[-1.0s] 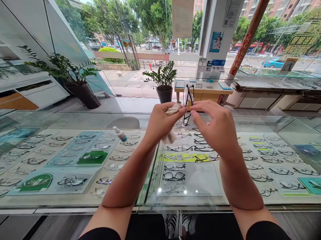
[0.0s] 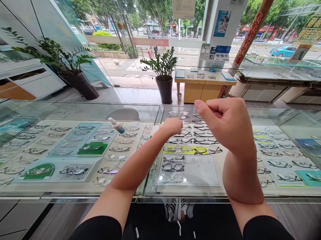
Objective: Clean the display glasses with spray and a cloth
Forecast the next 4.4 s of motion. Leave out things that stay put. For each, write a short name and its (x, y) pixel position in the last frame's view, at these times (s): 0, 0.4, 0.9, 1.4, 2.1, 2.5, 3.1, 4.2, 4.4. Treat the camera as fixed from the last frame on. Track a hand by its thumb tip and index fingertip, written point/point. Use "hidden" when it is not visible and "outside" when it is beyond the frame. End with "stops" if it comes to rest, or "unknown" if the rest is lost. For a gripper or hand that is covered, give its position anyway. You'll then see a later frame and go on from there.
thin round-framed glasses with tag: (184, 117) (183, 118) (181, 115) hidden hidden hidden hidden (172, 73) (171, 79)
left hand: (178, 135)/(179, 132) (178, 126)/(178, 125) (179, 122)/(178, 123) (185, 103)/(182, 103) (187, 103)/(184, 101) (188, 99)/(184, 100) (185, 98)/(183, 99) (175, 98)/(174, 99) (175, 99)/(174, 103)
right hand: (197, 103)/(223, 125) (201, 95)/(223, 124) (204, 96)/(226, 122) (193, 103)/(197, 110) (192, 104)/(192, 106) (195, 99)/(193, 104) (197, 99)/(196, 103) (218, 87)/(213, 88) (228, 83)/(227, 72)

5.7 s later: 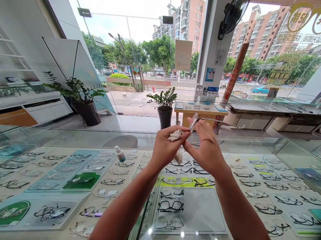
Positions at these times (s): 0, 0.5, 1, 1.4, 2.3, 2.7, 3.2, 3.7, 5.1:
thin round-framed glasses with tag: (192, 127) (190, 128) (193, 132) (195, 134) (197, 129) (189, 133) (185, 135) (181, 136) (191, 127)
beige cleaning cloth: (176, 138) (171, 140) (142, 187) (142, 181) stops
small white spray bottle: (120, 154) (120, 154) (120, 154) (120, 154) (169, 133) (156, 130) (165, 132) (170, 134) (155, 125)
left hand: (191, 133)/(190, 133) (188, 134)/(187, 130) (154, 159)/(151, 149) (129, 156)/(116, 152) (162, 117)/(173, 131) (143, 111)/(159, 138) (165, 120)/(172, 134) (172, 124)/(172, 137) (156, 130)/(156, 127)
right hand: (184, 139)/(186, 121) (185, 138)/(183, 127) (186, 143)/(185, 132) (189, 145)/(183, 137) (192, 136)/(186, 137) (187, 135)/(180, 140) (183, 136)/(175, 141) (180, 138)/(172, 143) (194, 123)/(184, 127)

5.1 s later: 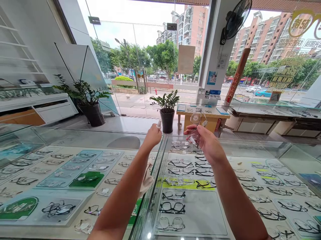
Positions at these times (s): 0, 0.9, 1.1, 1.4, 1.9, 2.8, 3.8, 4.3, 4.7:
thin round-framed glasses with tag: (195, 128) (197, 128) (196, 128) (196, 128) (197, 128) (198, 128) (192, 155) (196, 158) (194, 162)
beige cleaning cloth: (147, 179) (147, 179) (147, 179) (147, 179) (147, 179) (147, 179) (144, 178) (172, 174) (180, 174)
small white spray bottle: (159, 126) (152, 142) (152, 142) (152, 143) (152, 143) stops
left hand: (160, 132)/(160, 129) (153, 147)/(152, 142) (154, 147)/(151, 142) (154, 147)/(151, 142) (154, 148)/(151, 142) (154, 145)/(149, 139) (154, 157)/(152, 161) (176, 147)/(176, 149) (179, 153)/(182, 157)
right hand: (197, 125)/(188, 129) (199, 125)/(189, 130) (199, 126)/(189, 130) (198, 126)/(188, 130) (199, 126)/(188, 130) (201, 126)/(190, 130) (192, 155)/(185, 158) (198, 160)/(189, 163) (197, 161)/(189, 165)

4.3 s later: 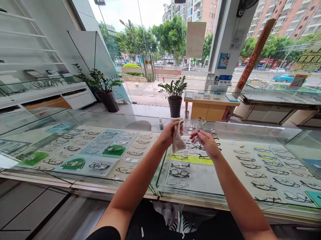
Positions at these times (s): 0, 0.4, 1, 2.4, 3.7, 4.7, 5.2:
thin round-framed glasses with tag: (197, 132) (195, 135) (193, 137) (188, 138) (188, 138) (191, 138) (191, 137)
beige cleaning cloth: (177, 139) (185, 133) (176, 132) (178, 140) (187, 138) (184, 128) (186, 128)
left hand: (180, 122)/(181, 125) (183, 127)/(185, 131) (181, 126)/(183, 134) (188, 134)/(178, 146) (190, 134)/(184, 146) (188, 132)/(187, 133) (192, 135)/(190, 139)
right hand: (198, 133)/(191, 135) (198, 134)/(191, 138) (195, 137)/(189, 141) (190, 142)/(184, 147) stops

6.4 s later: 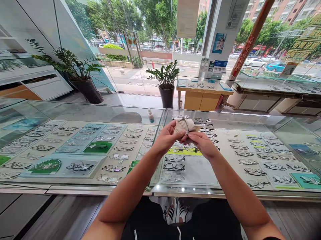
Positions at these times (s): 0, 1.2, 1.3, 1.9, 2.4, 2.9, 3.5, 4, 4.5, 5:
thin round-framed glasses with tag: (185, 131) (184, 133) (184, 133) (182, 134) (182, 135) (182, 134) (194, 127) (193, 130) stops
beige cleaning cloth: (185, 126) (185, 127) (186, 130) (187, 133) (186, 134) (185, 131) (182, 131) (191, 138) (189, 141) (188, 140)
left hand: (188, 132)/(186, 126) (185, 132)/(186, 129) (185, 131)/(183, 131) (183, 126)/(182, 133) (183, 126)/(181, 132) (185, 130)/(183, 131) (176, 120)/(181, 122) (190, 131)/(192, 138) (191, 133)/(192, 139) (193, 135)/(190, 142)
right hand: (187, 134)/(182, 142) (187, 135)/(184, 142) (185, 137)/(182, 142) (184, 136)/(180, 143) (183, 137)/(179, 142) (185, 135)/(181, 142) (198, 126)/(190, 131) (197, 126)/(189, 129) (193, 129)/(185, 131) (192, 130)/(183, 132)

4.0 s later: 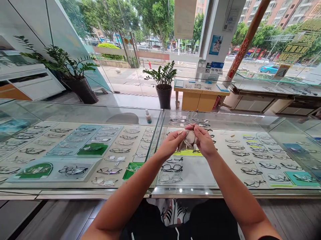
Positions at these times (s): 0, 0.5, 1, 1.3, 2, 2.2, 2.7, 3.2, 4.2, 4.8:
left hand: (187, 132)/(190, 139) (189, 134)/(190, 140) (191, 136)/(188, 143) (192, 138)/(188, 144) (190, 135)/(190, 139) (188, 134)/(190, 138) (193, 138)/(192, 136) (194, 141)/(194, 136) (190, 135)/(192, 139) (189, 133)/(190, 139)
right hand: (194, 127)/(187, 130) (191, 130)/(182, 132) (189, 131)/(181, 133) (190, 130)/(183, 131) stops

